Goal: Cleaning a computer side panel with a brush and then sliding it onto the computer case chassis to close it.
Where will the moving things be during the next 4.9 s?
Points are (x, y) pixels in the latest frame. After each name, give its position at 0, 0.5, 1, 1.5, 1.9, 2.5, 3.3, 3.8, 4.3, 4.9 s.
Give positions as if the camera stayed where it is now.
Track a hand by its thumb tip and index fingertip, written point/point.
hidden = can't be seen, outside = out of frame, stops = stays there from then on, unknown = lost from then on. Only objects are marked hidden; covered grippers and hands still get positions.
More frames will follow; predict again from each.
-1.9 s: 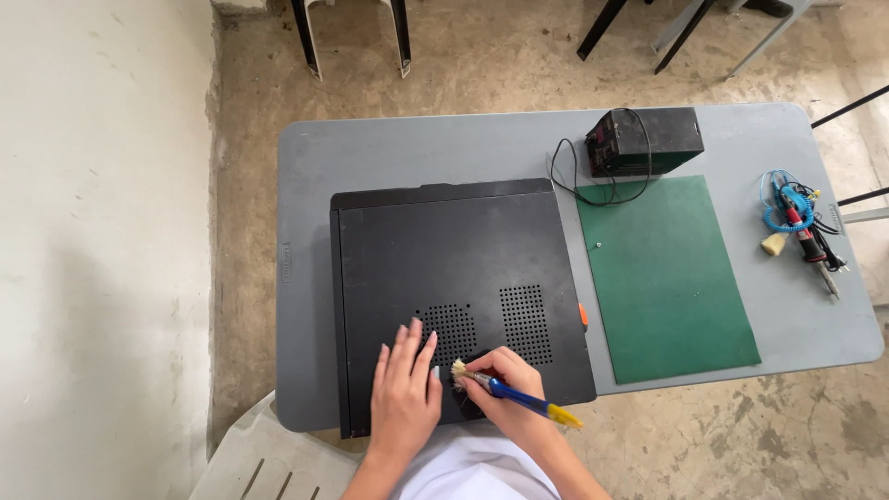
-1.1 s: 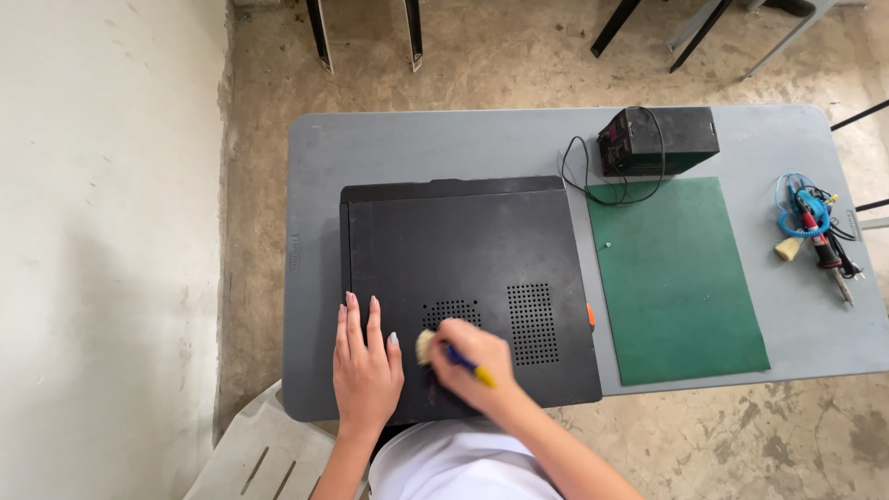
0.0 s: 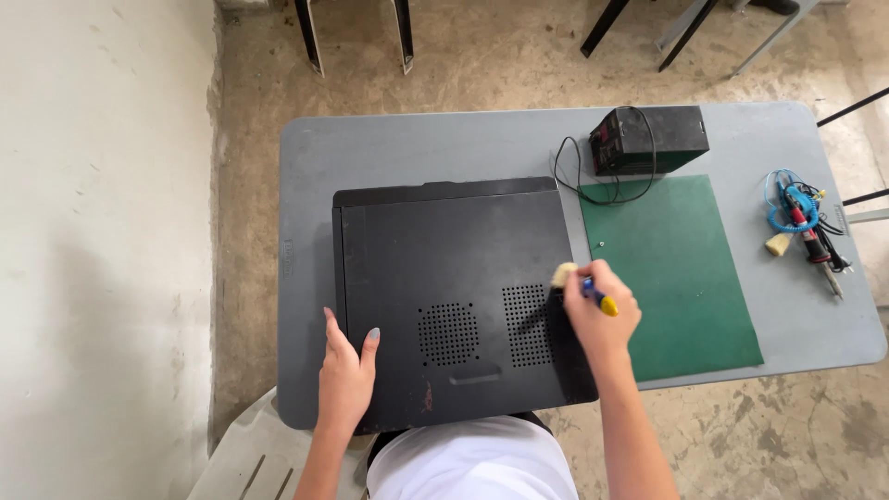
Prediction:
paintbrush with blue and yellow handle: (586, 289) (441, 367) (588, 276) (502, 310) (607, 297) (525, 319) (514, 343) hidden hidden (534, 321)
right hand: (567, 274)/(573, 282) (413, 338)/(424, 343) (563, 262)/(570, 273) (481, 300)/(493, 308) (572, 277)/(582, 290) (501, 307)/(509, 317) (473, 348)/(482, 369) unknown

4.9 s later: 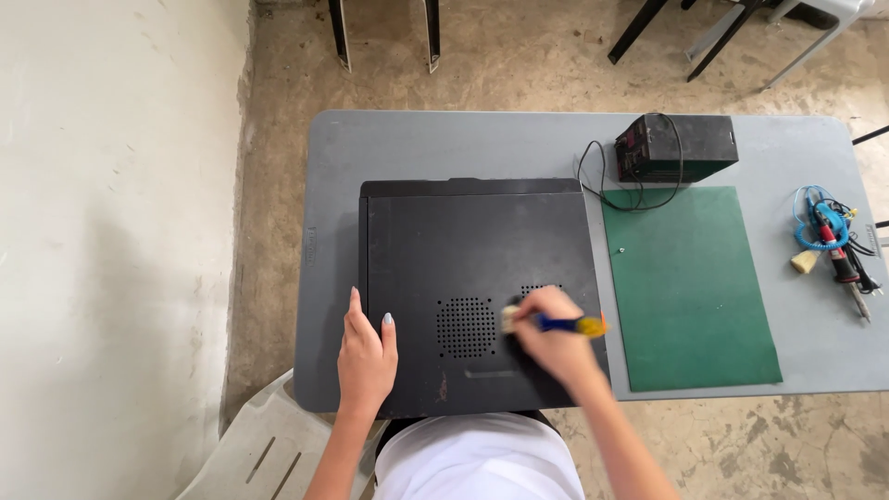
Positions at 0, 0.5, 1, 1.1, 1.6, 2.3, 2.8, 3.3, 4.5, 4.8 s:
paintbrush with blue and yellow handle: (553, 324) (482, 360) (621, 317) (595, 328) (484, 360) (438, 400) (597, 298) (459, 353) (467, 367) (596, 319)
right hand: (521, 319)/(524, 319) (444, 345)/(450, 343) (603, 304)/(603, 305) (563, 304)/(561, 305) (465, 343)/(472, 353) (406, 387)/(411, 389) (579, 284)/(585, 293) (429, 357)/(436, 359) (429, 365)/(440, 368) (570, 307)/(575, 311)

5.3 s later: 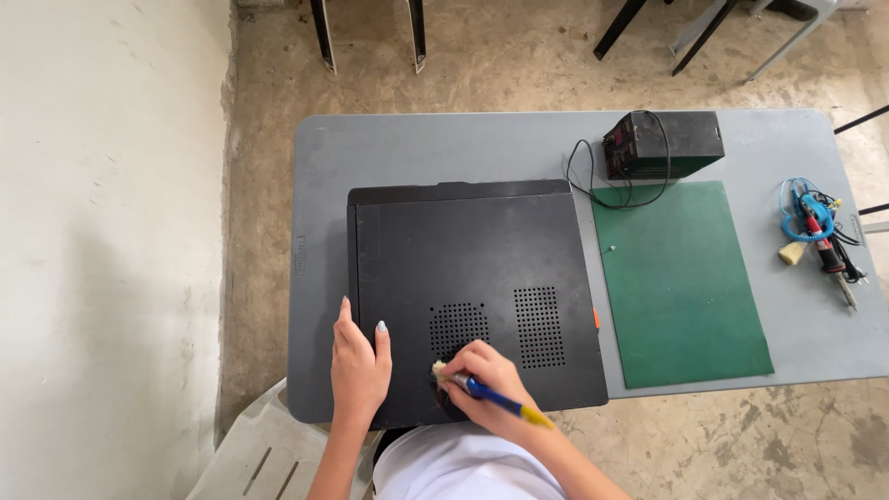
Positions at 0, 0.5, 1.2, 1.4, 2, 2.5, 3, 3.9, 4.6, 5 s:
paintbrush with blue and yellow handle: (490, 396) (615, 344) (545, 346) (613, 315) (447, 380) (588, 300) (409, 339) (400, 426) (637, 375) (539, 401)
left hand: (380, 327)/(346, 303) (381, 327)/(346, 304) (381, 328)/(347, 302) (381, 328)/(346, 302) (381, 327)/(347, 301) (370, 323)/(348, 300) (354, 318)/(351, 296) stops
right hand: (452, 378)/(453, 373) (594, 321)/(593, 321) (518, 327)/(514, 326) (591, 294)/(599, 290) (419, 380)/(413, 381) (554, 283)/(558, 290) (380, 353)/(380, 344) (378, 434)/(381, 430) (601, 374)/(606, 382) (492, 388)/(493, 387)

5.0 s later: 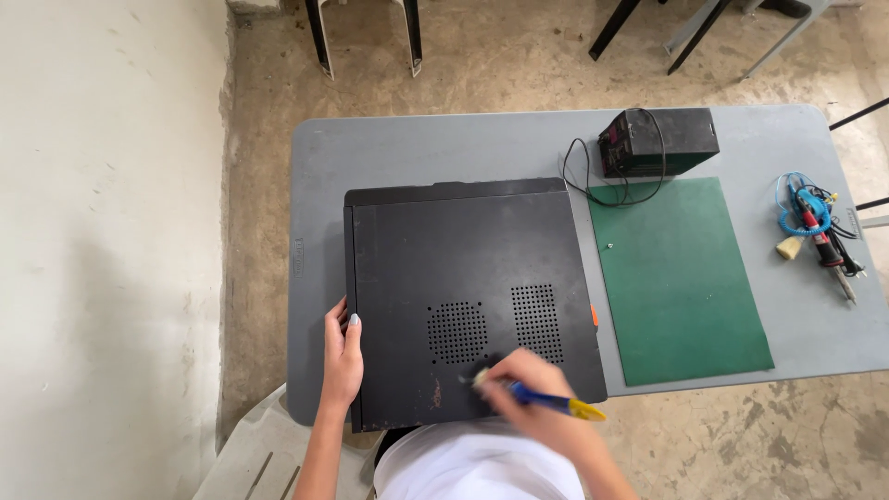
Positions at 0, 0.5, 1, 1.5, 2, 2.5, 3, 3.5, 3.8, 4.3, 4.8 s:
paintbrush with blue and yellow handle: (536, 399) (466, 431) (513, 376) (485, 348) (437, 365) (562, 308) (399, 399) (593, 297) (427, 331) (534, 300) (482, 341)
right hand: (489, 387)/(490, 385) (421, 429)/(422, 422) (503, 353)/(501, 366) (471, 332)/(479, 335) (420, 359)/(437, 362) (541, 300)/(553, 305) (379, 399)/(387, 399) (565, 282)/(574, 292) (401, 329)/(411, 328) (501, 297)/(509, 300) (465, 334)/(471, 336)

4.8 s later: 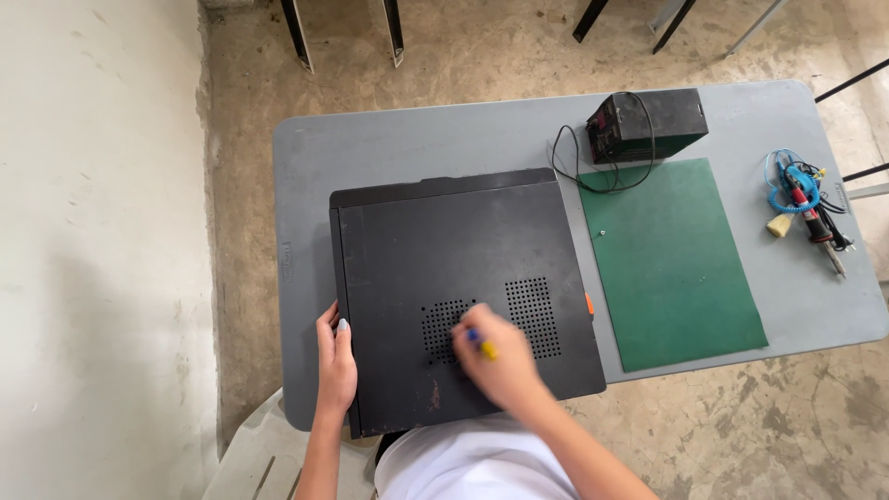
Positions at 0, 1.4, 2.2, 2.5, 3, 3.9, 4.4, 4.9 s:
paintbrush with blue and yellow handle: (478, 340) (393, 431) (442, 416) (412, 382) (593, 274) (614, 233) (362, 244) (589, 189)
right hand: (460, 334)/(467, 335) (367, 433)/(380, 432) (431, 414)/(440, 410) (404, 380)/(413, 380) (568, 262)/(573, 271) (581, 227)/(589, 234) (339, 246)/(350, 251) (554, 185)/(559, 190)

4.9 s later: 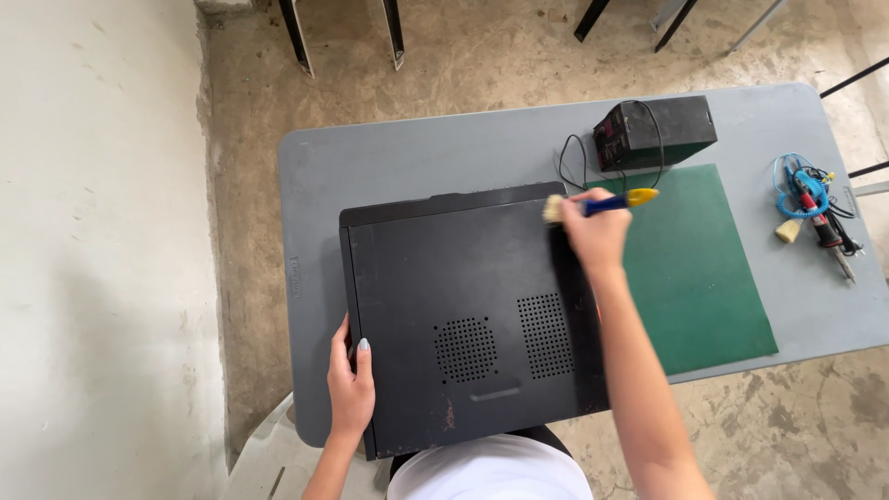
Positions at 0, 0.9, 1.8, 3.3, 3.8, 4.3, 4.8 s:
paintbrush with blue and yellow handle: (600, 204) (370, 241) (383, 251) (392, 231) (451, 398) (430, 237) (463, 347)
left hand: (362, 343)/(348, 315) (338, 350)/(346, 319) (351, 344)/(350, 318) stops
right hand: (564, 201)/(570, 206) (348, 251)/(350, 244) (380, 262)/(379, 253) (397, 233)/(388, 230) (442, 395)/(436, 400) (418, 235)/(415, 234) (437, 349)/(437, 338)

